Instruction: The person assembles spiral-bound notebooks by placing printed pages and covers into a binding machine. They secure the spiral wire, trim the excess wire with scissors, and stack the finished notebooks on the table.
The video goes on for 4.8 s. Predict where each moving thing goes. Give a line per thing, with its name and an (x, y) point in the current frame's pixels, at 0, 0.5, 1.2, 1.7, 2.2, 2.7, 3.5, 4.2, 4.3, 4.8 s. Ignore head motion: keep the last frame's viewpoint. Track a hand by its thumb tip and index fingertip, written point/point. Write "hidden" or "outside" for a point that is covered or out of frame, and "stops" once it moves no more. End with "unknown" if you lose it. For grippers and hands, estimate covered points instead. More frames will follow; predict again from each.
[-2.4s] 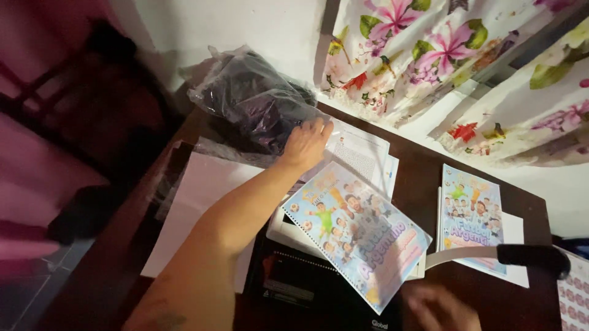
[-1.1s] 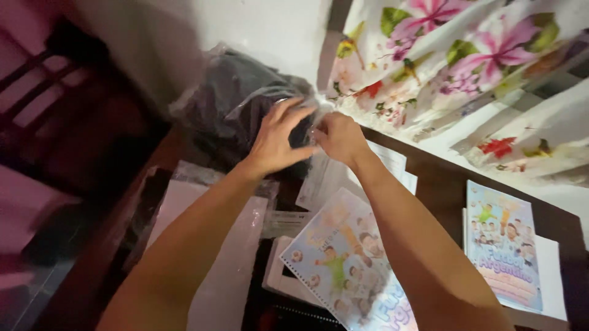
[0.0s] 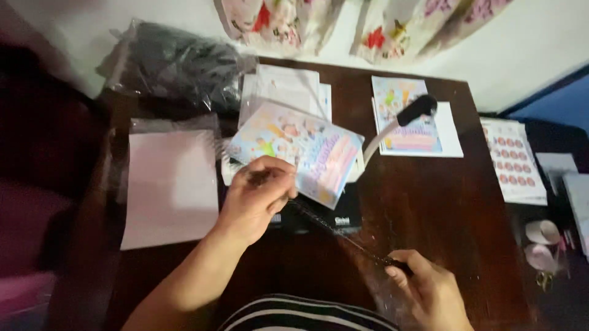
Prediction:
black spiral binding coil: (333, 230) (368, 264) (354, 225) (344, 226) stops
left hand: (282, 179)/(287, 172) (377, 266)/(377, 268) (321, 204)/(321, 201) (320, 210)/(320, 207) (322, 212)/(322, 209) (323, 214)/(323, 211) (323, 214)/(322, 212) (326, 221)/(325, 212) (326, 221)/(325, 213) (325, 221)/(325, 217)
right hand: (386, 267)/(393, 254) (374, 271)/(371, 245) (351, 225)/(348, 218) (338, 223)/(339, 216) (338, 226)/(341, 219) (339, 222)/(342, 218) (337, 228)/(341, 223) (337, 221)/(340, 228) stops

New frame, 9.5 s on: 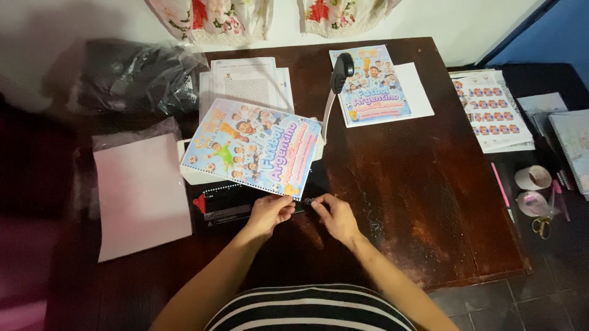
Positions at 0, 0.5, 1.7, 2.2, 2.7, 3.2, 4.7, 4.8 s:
Futbol Argentino punched notebook: (253, 148) (253, 149) (253, 148) (252, 149) (252, 150) (252, 150) (238, 149) (242, 147)
left hand: (289, 198)/(290, 199) (289, 198)/(290, 200) (288, 197)/(289, 196) (287, 196)/(288, 198) (285, 197)/(286, 202) (285, 196)/(285, 205) (269, 192)/(269, 194) (272, 193)/(274, 192)

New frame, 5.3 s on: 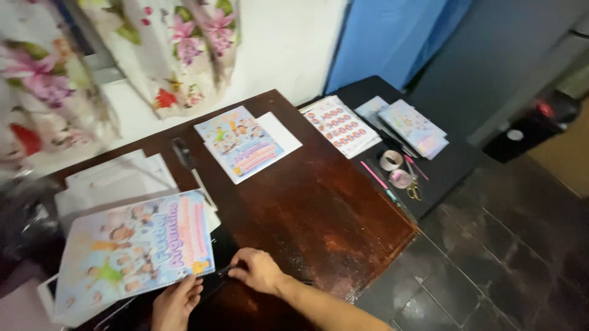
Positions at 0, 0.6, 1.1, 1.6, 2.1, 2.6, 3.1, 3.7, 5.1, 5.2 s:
Futbol Argentino punched notebook: (138, 251) (151, 244) (148, 243) (145, 244) (145, 244) (146, 244) (146, 244) (142, 247) (148, 245) (149, 244)
left hand: (190, 277)/(192, 277) (201, 272)/(204, 273) (197, 268)/(203, 276) (197, 272)/(198, 272) (193, 271)/(198, 274) (191, 270)/(195, 278) (189, 272)/(193, 275) stops
right hand: (230, 275)/(235, 265) (237, 264)/(241, 265) (235, 265)/(241, 264) (234, 268)/(239, 259) (233, 266)/(238, 257) (237, 264)/(242, 263) (234, 269)/(239, 261) (237, 267)/(243, 264) (234, 269)/(238, 258) (238, 263)/(244, 260)

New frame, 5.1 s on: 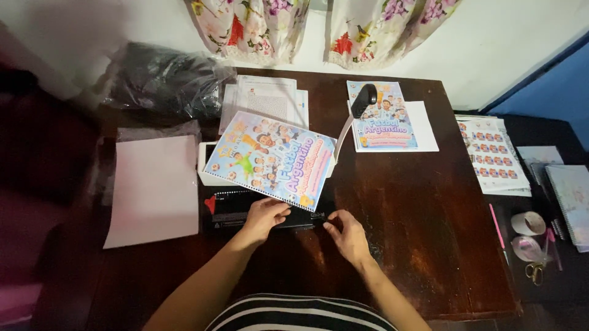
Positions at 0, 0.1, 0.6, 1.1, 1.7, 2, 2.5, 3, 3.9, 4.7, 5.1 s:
left hand: (284, 203)/(285, 202) (285, 203)/(285, 204) (284, 197)/(282, 205) (283, 199)/(284, 201) (282, 199)/(281, 202) (283, 202)/(283, 200) (279, 196)/(278, 198) (279, 196)/(278, 199) (280, 196)/(278, 200) (275, 196)/(274, 202) (271, 198)/(272, 200)

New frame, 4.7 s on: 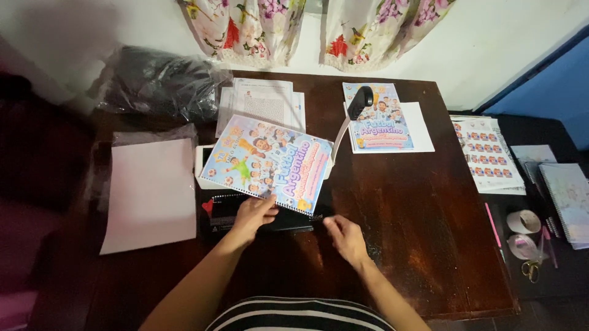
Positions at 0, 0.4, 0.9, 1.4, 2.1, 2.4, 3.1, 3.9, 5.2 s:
black spiral binding coil: (307, 215) (305, 216) (304, 214) (306, 216) (305, 211) (305, 211) (302, 209) (298, 210) (292, 211)

